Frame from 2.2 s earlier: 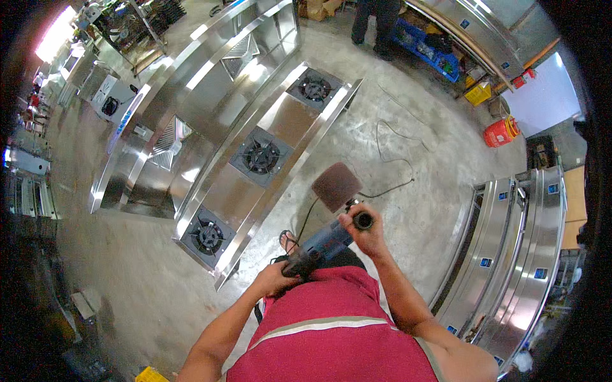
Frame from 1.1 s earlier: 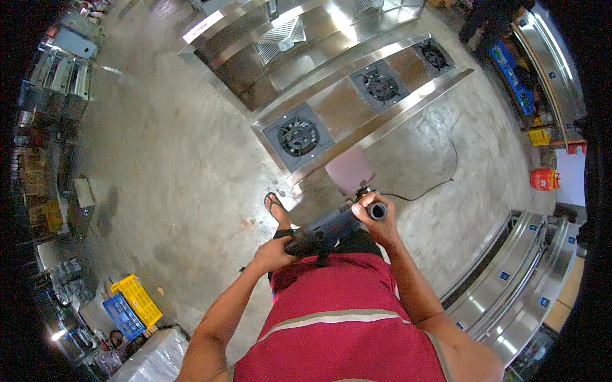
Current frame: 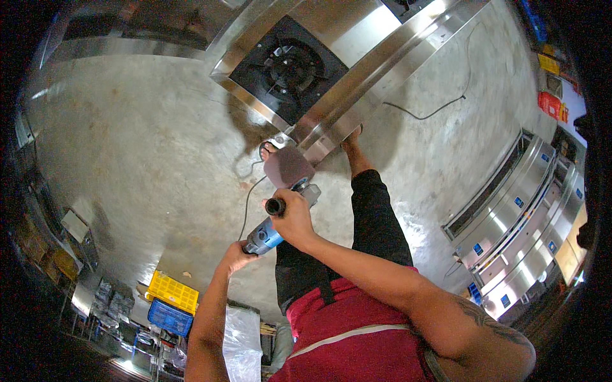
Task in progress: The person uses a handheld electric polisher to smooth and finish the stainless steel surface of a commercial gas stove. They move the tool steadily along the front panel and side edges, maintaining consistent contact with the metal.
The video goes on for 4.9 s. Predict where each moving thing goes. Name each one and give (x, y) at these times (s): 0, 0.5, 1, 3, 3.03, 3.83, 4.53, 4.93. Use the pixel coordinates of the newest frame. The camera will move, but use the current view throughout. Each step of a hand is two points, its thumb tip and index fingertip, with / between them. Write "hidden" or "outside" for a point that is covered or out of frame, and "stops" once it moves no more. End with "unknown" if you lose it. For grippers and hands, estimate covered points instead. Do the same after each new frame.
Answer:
blue electric polisher with abrasive drum: (280, 212) (279, 212) (277, 212) (329, 195) (323, 199) (321, 189) (350, 164) (298, 212)
left hand: (260, 257)/(255, 249) (249, 257)/(244, 251) (247, 255)/(241, 250) (298, 238)/(290, 233) (294, 240)/(285, 236) (292, 234)/(284, 230) (316, 213)/(307, 211) (274, 256)/(266, 251)
right hand: (275, 210)/(278, 204) (268, 198)/(280, 201) (270, 189)/(282, 193) (331, 147)/(340, 156) (324, 153)/(334, 161) (320, 148)/(331, 152) (356, 115)/(367, 122) (298, 176)/(310, 180)

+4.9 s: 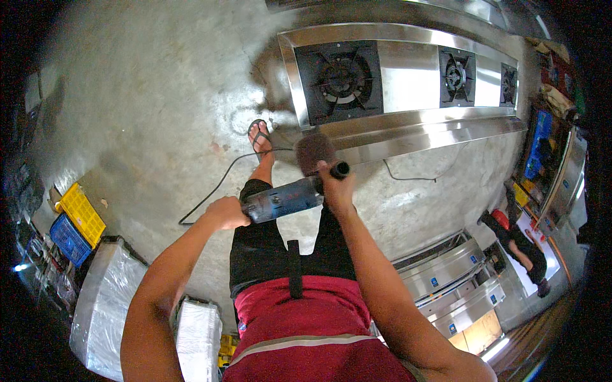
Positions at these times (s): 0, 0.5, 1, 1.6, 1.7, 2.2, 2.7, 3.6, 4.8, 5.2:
blue electric polisher with abrasive drum: (298, 193) (365, 178) (309, 192) (318, 191) (331, 187) (310, 192) (344, 183) (407, 170) (420, 170) (363, 186)
left hand: (247, 223)/(237, 215) (311, 204)/(300, 199) (254, 222)/(243, 214) (263, 219)/(250, 211) (275, 213)/(264, 208) (258, 221)/(246, 212) (288, 207)/(278, 200) (358, 196)/(345, 191) (373, 190)/(360, 183) (311, 212)/(296, 207)
right hand: (321, 163)/(327, 172) (392, 149)/(394, 156) (335, 162)/(340, 171) (345, 161)/(349, 170) (359, 157)/(362, 166) (337, 161)/(341, 170) (370, 152)/(374, 160) (431, 142)/(433, 150) (443, 146)/(445, 150) (389, 157)/(390, 167)

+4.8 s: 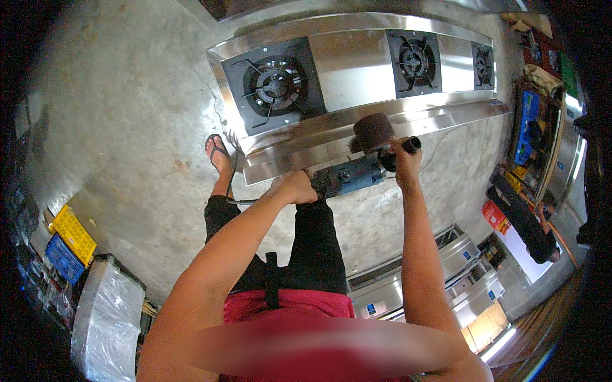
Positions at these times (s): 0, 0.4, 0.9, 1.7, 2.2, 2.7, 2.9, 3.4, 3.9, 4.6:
blue electric polisher with abrasive drum: (363, 171) (294, 195) (365, 171) (350, 176) (332, 182) (333, 184) (335, 181) (348, 178) (305, 190) (350, 172)
left hand: (310, 198)/(298, 192) (241, 225)/(230, 221) (311, 198)/(301, 192) (298, 207)/(286, 202) (282, 212)/(274, 206) (283, 211)/(275, 205) (286, 209)/(279, 202) (297, 203)/(288, 197) (255, 220)/(245, 216) (300, 200)/(293, 194)
right hand: (389, 140)/(393, 145) (319, 160)/(325, 171) (391, 136)/(394, 143) (373, 140)/(377, 146) (356, 147)/(360, 156) (355, 154)/(360, 162) (356, 152)/(360, 158) (370, 145)/(372, 153) (324, 159)/(329, 165) (371, 140)/(374, 146)

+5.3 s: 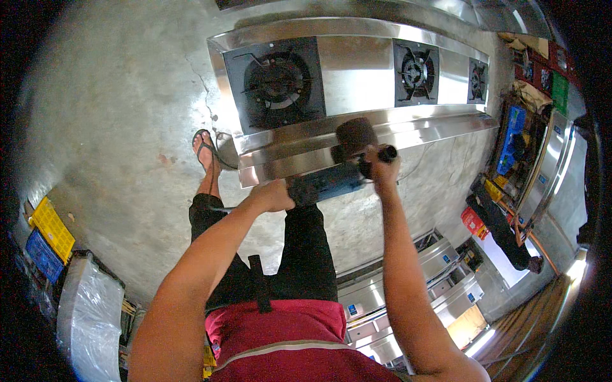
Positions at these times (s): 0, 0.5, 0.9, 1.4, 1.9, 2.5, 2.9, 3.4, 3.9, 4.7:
blue electric polisher with abrasive drum: (342, 178) (328, 183) (342, 173) (316, 190) (356, 177) (328, 190) (340, 190) (333, 191) (363, 180) (346, 180)
left hand: (288, 206)/(280, 198) (275, 211)/(265, 205) (288, 199)/(279, 193) (260, 220)/(250, 214) (304, 203)/(292, 200) (271, 219)/(263, 214) (286, 218)/(274, 214) (280, 218)/(269, 214) (308, 206)/(297, 201) (288, 207)/(280, 201)
right hand: (366, 146)/(369, 154) (352, 152)/(357, 161) (368, 142)/(372, 148) (337, 160)/(342, 166) (381, 147)/(384, 152) (356, 158)/(360, 164) (369, 157)/(372, 163) (361, 160)/(367, 166) (388, 148)/(392, 153) (372, 149)/(375, 157)

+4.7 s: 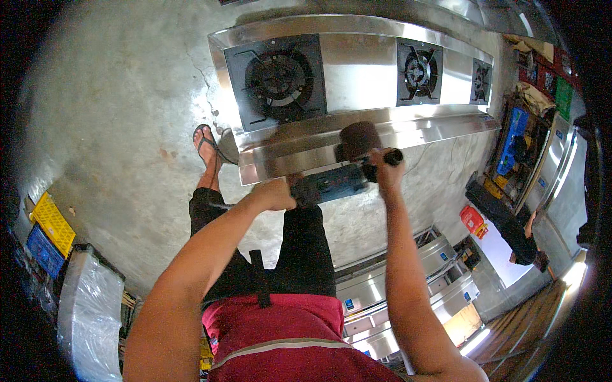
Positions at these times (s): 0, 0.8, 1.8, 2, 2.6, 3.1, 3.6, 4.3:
blue electric polisher with abrasive drum: (345, 180) (274, 198) (231, 205) (249, 201) (252, 201) (236, 207) (237, 210) (226, 210)
left hand: (288, 205)/(280, 199) (222, 223)/(216, 216) (188, 228)/(186, 222) (205, 225)/(202, 218) (207, 224)/(204, 217) (196, 231)/(190, 223) (195, 233)/(191, 224) (186, 236)/(183, 230)
right hand: (372, 150)/(375, 157) (297, 169)/(304, 176) (254, 175)/(260, 180) (275, 169)/(279, 175) (276, 169)/(279, 176) (256, 180)/(261, 185) (253, 183)/(260, 190) (241, 184)/(246, 190)

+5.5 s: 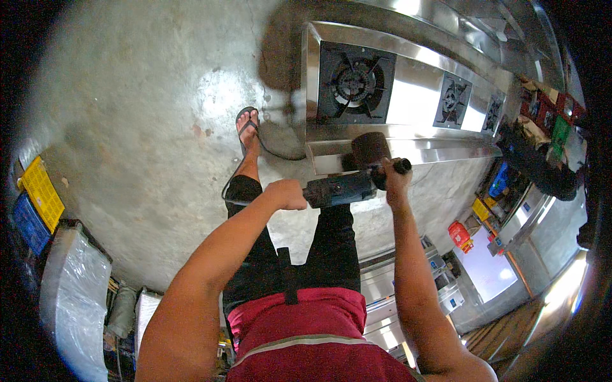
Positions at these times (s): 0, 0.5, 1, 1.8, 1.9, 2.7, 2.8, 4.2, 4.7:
blue electric polisher with abrasive drum: (354, 186) (308, 192) (336, 196) (340, 192) (347, 192) (318, 198) (324, 196) (337, 196) (350, 191)
left hand: (295, 207)/(288, 201) (248, 221)/(238, 215) (276, 218)/(266, 210) (282, 217)/(273, 210) (288, 218)/(280, 211) (257, 223)/(249, 214) (265, 221)/(257, 213) (277, 217)/(266, 210) (290, 213)/(281, 207)
right hand: (380, 160)/(384, 167) (332, 166)/(337, 171) (363, 167)/(368, 176) (367, 164)/(370, 169) (372, 162)/(375, 166) (347, 170)/(349, 176) (353, 168)/(355, 174) (362, 170)/(364, 177) (377, 164)/(378, 169)

